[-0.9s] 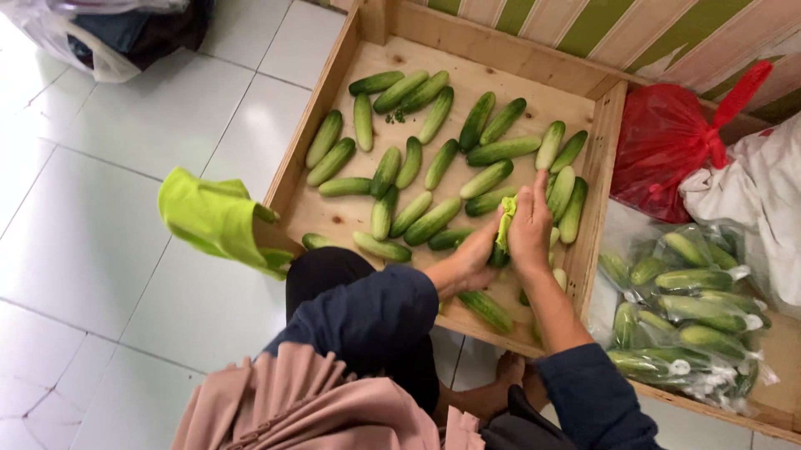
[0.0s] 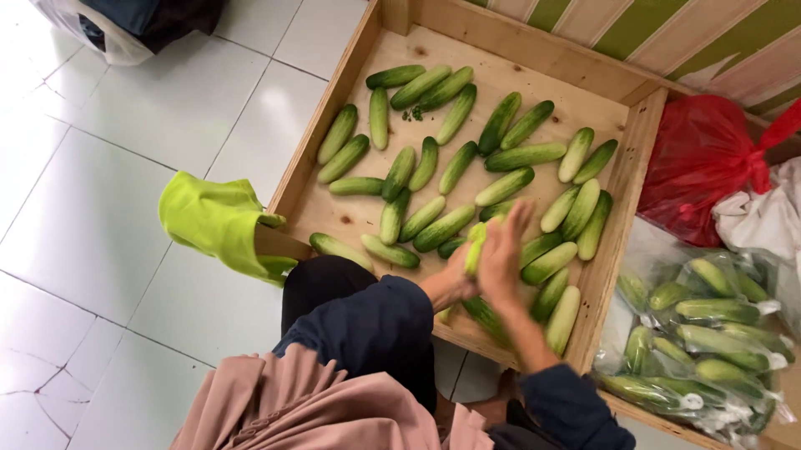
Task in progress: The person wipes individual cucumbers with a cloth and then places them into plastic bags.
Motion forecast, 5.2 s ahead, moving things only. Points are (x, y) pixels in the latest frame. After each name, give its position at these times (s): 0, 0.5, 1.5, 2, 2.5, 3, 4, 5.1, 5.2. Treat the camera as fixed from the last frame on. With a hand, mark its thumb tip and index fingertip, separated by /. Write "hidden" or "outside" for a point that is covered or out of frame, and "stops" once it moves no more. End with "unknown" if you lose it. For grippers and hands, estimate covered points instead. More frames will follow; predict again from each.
small lime-green wiping cloth: (474, 247) (462, 268) (488, 259) (501, 242) (489, 254) (472, 262) (482, 245) (485, 240) (500, 231)
green cucumber: (491, 247) (480, 235) (490, 278) (492, 271) hidden hidden hidden hidden (491, 260)
left hand: (476, 247)/(494, 254) (481, 209)/(495, 217) (497, 233)/(511, 243) (500, 249)/(506, 256) (497, 237)/(507, 240) (485, 221)/(498, 231) (484, 239)/(491, 237) (491, 201)/(512, 220) (488, 218)/(510, 232)
right hand: (492, 225)/(518, 198) (479, 244)/(501, 216) (508, 211)/(502, 198) (521, 216)/(529, 197) (514, 229)/(519, 203) (478, 240)/(502, 204) (498, 233)/(512, 206) (483, 238)/(489, 207) (509, 219)/(510, 196)

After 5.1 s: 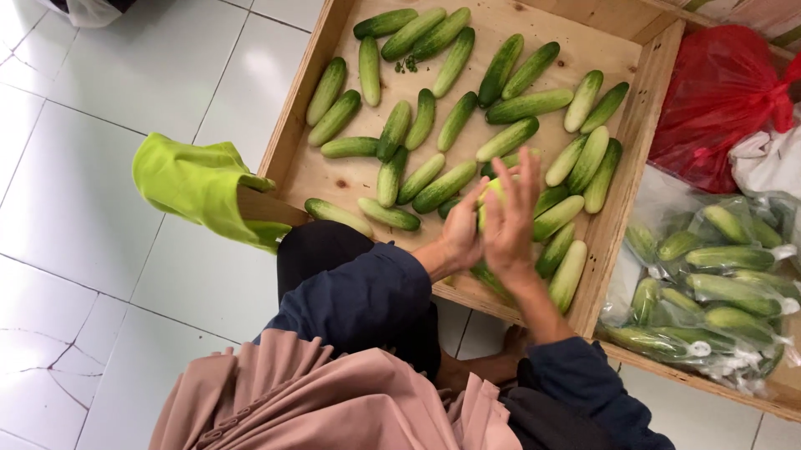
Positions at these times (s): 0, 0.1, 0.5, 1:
small lime-green wiping cloth: (488, 200) (505, 190) (486, 204) (478, 215)
left hand: (494, 158)/(517, 177) (492, 177)/(515, 191) (493, 168)/(514, 178) (488, 180)/(502, 188)
right hand: (487, 198)/(492, 164) (513, 177)/(514, 151) (488, 197)/(494, 162) (475, 215)/(476, 188)

